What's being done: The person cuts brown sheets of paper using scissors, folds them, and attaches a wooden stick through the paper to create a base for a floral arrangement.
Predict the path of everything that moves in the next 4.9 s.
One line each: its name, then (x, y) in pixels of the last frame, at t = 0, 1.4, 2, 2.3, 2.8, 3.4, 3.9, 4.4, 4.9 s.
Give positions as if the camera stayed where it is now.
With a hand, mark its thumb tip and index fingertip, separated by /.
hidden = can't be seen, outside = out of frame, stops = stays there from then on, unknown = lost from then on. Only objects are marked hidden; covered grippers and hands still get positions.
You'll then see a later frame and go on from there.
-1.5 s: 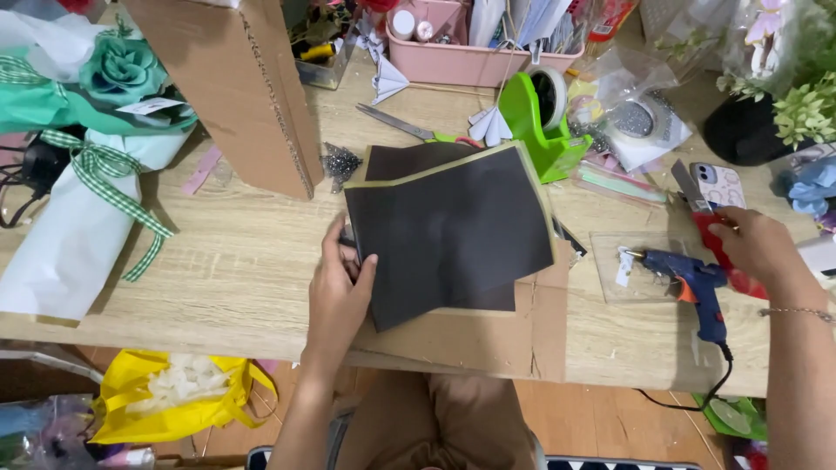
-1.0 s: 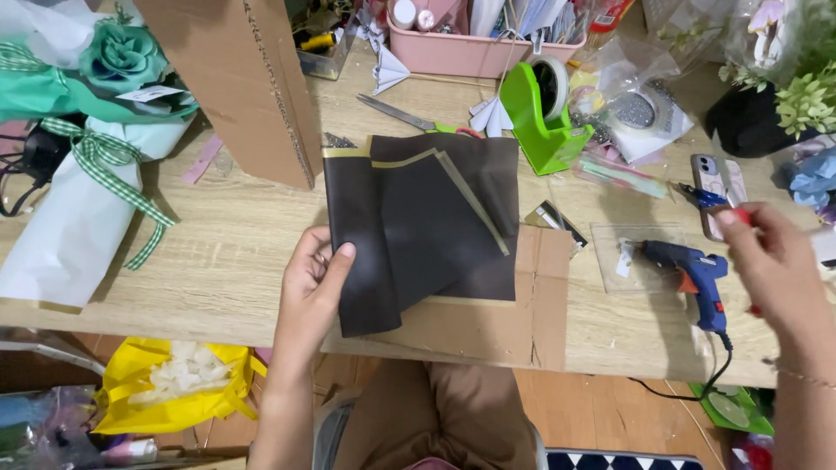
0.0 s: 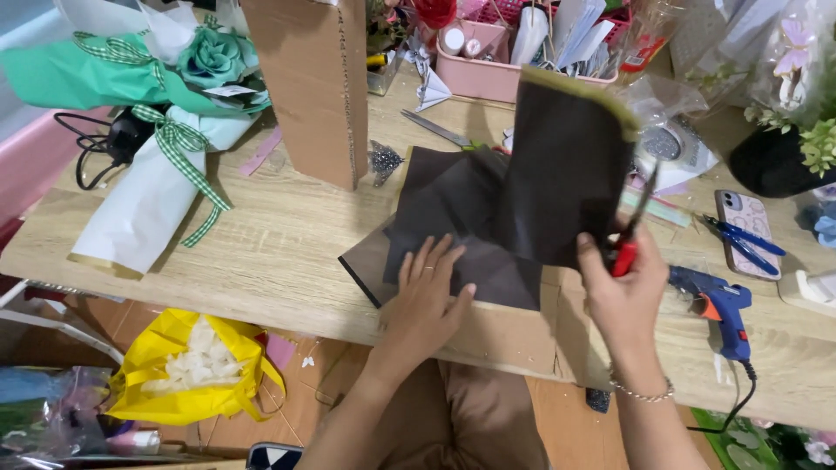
red utility knife: (627, 251) (625, 319) (636, 345) (620, 383) (638, 377) (620, 377) (610, 376) (606, 376) (622, 447)
dark brown gold-edged paper sheet: (564, 170) (499, 287) (493, 289) (493, 293) (501, 292) (496, 289) (492, 290) (484, 290) (485, 287)
left hand: (473, 287)/(463, 249) (406, 276)/(398, 266) (404, 274)/(397, 262) (405, 277)/(396, 268) (411, 277)/(411, 278) (408, 272)/(402, 282) (405, 273)/(397, 262) (556, 305)/(547, 263) (570, 311)/(559, 265)
right hand: (590, 241)/(600, 222) (586, 316)/(598, 293) (603, 338)/(604, 316) (588, 377)/(593, 345) (608, 362)/(609, 347) (604, 365)/(607, 362) (595, 367)/(599, 364) (592, 368)/(598, 368) (610, 449)/(609, 447)

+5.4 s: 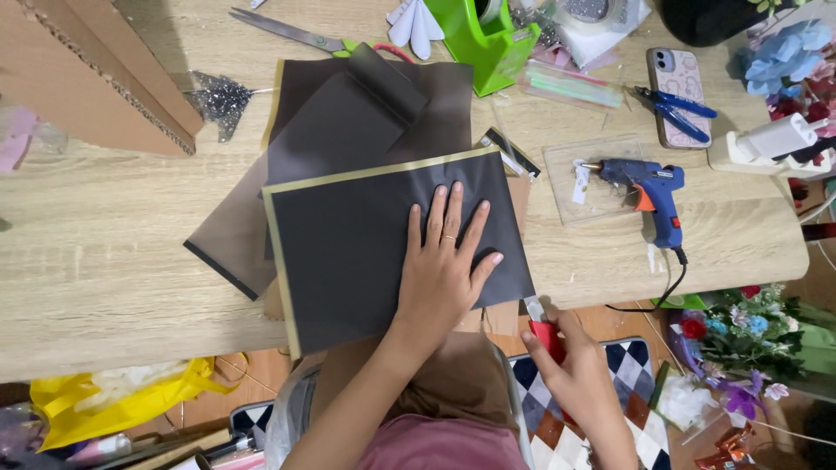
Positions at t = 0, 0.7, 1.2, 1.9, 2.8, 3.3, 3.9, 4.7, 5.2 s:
red utility knife: (547, 339) (555, 283) (554, 161) (566, 248) (594, 173) (555, 159) (556, 120) stops
green-handled scissors: (332, 46) (332, 46) (332, 46) (332, 46) (332, 46) (332, 46) (335, 41) (352, 21) (473, 211)
dark brown gold-edged paper sheet: (396, 248) (398, 250) (398, 249) (424, 259) (390, 198) (384, 198) (291, 212) (326, 230) (331, 233)
dark brown gold-edged paper sheet: hidden hidden hidden hidden (449, 172) (441, 177) (373, 237) stops
left hand: (502, 255)/(488, 203) (496, 252)/(492, 205) (496, 253)/(473, 199) (484, 283)/(464, 224) (432, 312)/(430, 262) (401, 312)/(400, 277) (186, 323)/(195, 305) (251, 326)/(302, 309) (301, 322)/(247, 275)
right hand: (528, 335)/(541, 326) (544, 288)/(548, 268) (539, 159)/(550, 154) (551, 209)/(557, 202) (576, 174)/(599, 143) (552, 103)/(569, 80) (360, 19)/(358, 24) outside (472, 215)/(477, 193)

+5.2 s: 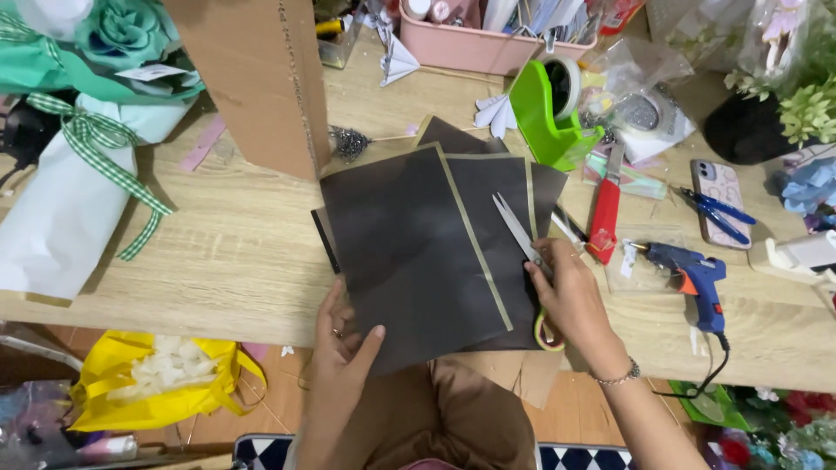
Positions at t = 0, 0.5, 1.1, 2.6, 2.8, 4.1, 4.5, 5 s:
green-handled scissors: (536, 261) (541, 274) (541, 274) (547, 276) (571, 282) (529, 385) stops
dark brown gold-edged paper sheet: (415, 258) (416, 253) (422, 256) (430, 254) (430, 252) (431, 263) stops
left hand: (379, 327)/(339, 281) (401, 361)/(374, 309) (465, 373)/(445, 365) (516, 327)/(518, 363) (516, 332)/(520, 366) (520, 349)/(472, 308) (520, 346)/(484, 312) (508, 336)/(486, 314)
right hand: (531, 267)/(538, 249) (498, 316)/(503, 275) (513, 304)/(509, 280) (558, 323)/(561, 279) (586, 343)/(581, 305) (531, 456)/(507, 414) stops

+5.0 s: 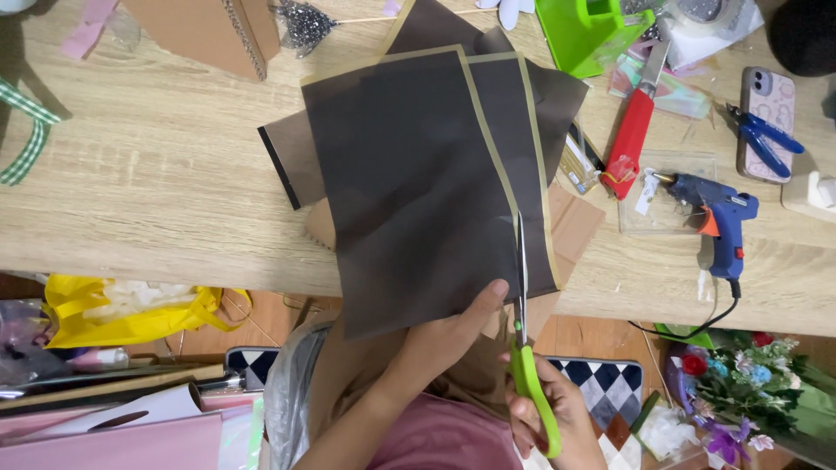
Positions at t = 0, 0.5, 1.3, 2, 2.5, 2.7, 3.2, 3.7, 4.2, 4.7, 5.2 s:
green-handled scissors: (521, 333) (519, 333) (521, 314) (518, 309) (531, 302) (529, 299) (539, 287) (544, 277) (552, 268) (563, 247) (562, 241)
dark brown gold-edged paper sheet: (415, 191) (414, 190) (422, 195) (421, 194) (438, 207) (438, 207) (451, 214) (459, 219) (469, 219) (480, 225) (477, 225)
left hand: (502, 288)/(477, 255) (495, 288)/(460, 257) (497, 302)/(451, 251) (495, 301)/(454, 257) (503, 316)/(463, 260) (502, 314)/(463, 261) (508, 328)/(479, 283) (513, 335)/(494, 294) (515, 338)/(491, 281) (522, 347)/(487, 284) (523, 347)/(490, 287)
right hand: (512, 402)/(498, 358) (511, 400)/(497, 364) (518, 367)/(494, 344) (512, 364)/(492, 335) (523, 346)/(506, 335) (517, 345)/(503, 329) (532, 335)/(525, 331) (533, 324)/(523, 321) (537, 309)/(525, 298) (546, 290)/(523, 258) (542, 287)/(524, 257)

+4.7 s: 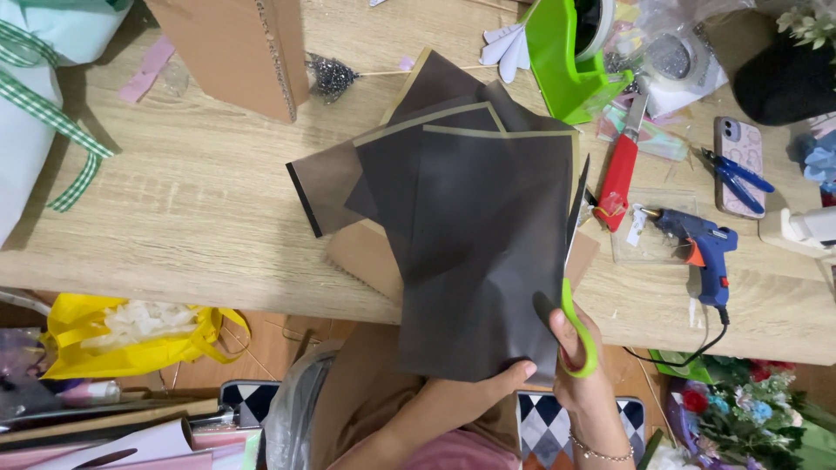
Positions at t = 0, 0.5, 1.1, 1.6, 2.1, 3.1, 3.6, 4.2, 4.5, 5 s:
green-handled scissors: (566, 274) (564, 268) (582, 250) (585, 246) (590, 247) (582, 248) (593, 242) (601, 240) (610, 240) (670, 263)
dark brown gold-edged paper sheet: (489, 253) (486, 253) (500, 262) (496, 260) (500, 253) (494, 262) (495, 271) (497, 266) (506, 264) (540, 275)
left hand: (531, 367)/(495, 309) (531, 368)/(498, 312) (540, 385)/(502, 318) (531, 381)/(503, 325) (529, 375)/(513, 385) (528, 382)/(487, 311) (521, 390)/(465, 323) (523, 385)/(485, 331) (526, 385)/(498, 340) (540, 393)/(485, 326)
right hand: (552, 313)/(528, 285) (548, 311)/(529, 284) (567, 286)/(548, 282) (576, 295)/(565, 305) (585, 297)/(565, 304) (568, 284)/(554, 290) (578, 281)/(569, 293) (587, 280)/(584, 295) (593, 282)/(590, 298) (646, 296)/(623, 303)

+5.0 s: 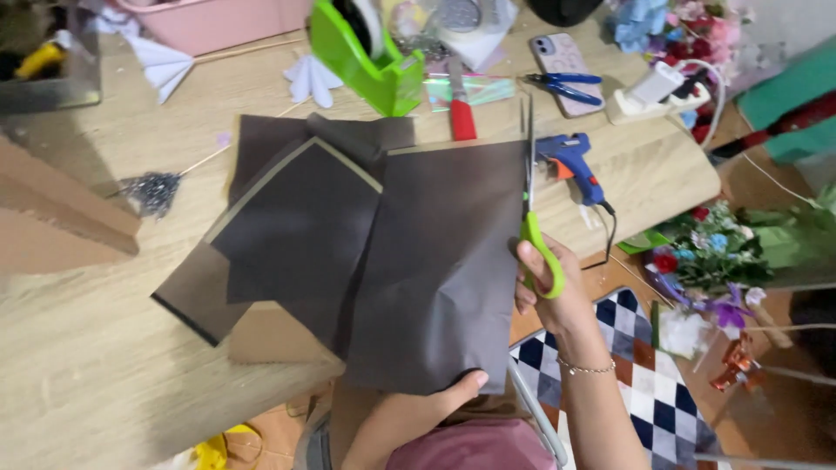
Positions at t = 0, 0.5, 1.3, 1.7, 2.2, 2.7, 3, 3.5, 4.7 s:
green-handled scissors: (528, 204) (530, 198) (794, 276) outside outside (774, 338) (644, 208) (539, 211) (483, 247)
dark brown gold-edged paper sheet: (439, 268) (436, 268) (577, 293) (640, 358) (637, 377) (502, 350) (389, 286) (340, 280) (320, 276)
left hand: (482, 373)/(421, 335) (479, 371)/(411, 312) (568, 395)/(520, 329) (602, 435)/(577, 439) (589, 452)/(573, 387) (445, 410)/(434, 376) (372, 386)/(341, 391) (267, 372)/(273, 368) (403, 305)/(425, 323)
right hand: (520, 244)/(516, 253) (514, 233)/(506, 236) (703, 297)/(711, 273) (793, 391)/(800, 373) (808, 412)/(823, 388) (682, 328)/(702, 323) (563, 235)/(587, 219) (482, 259)/(496, 229) (463, 314)/(459, 281)

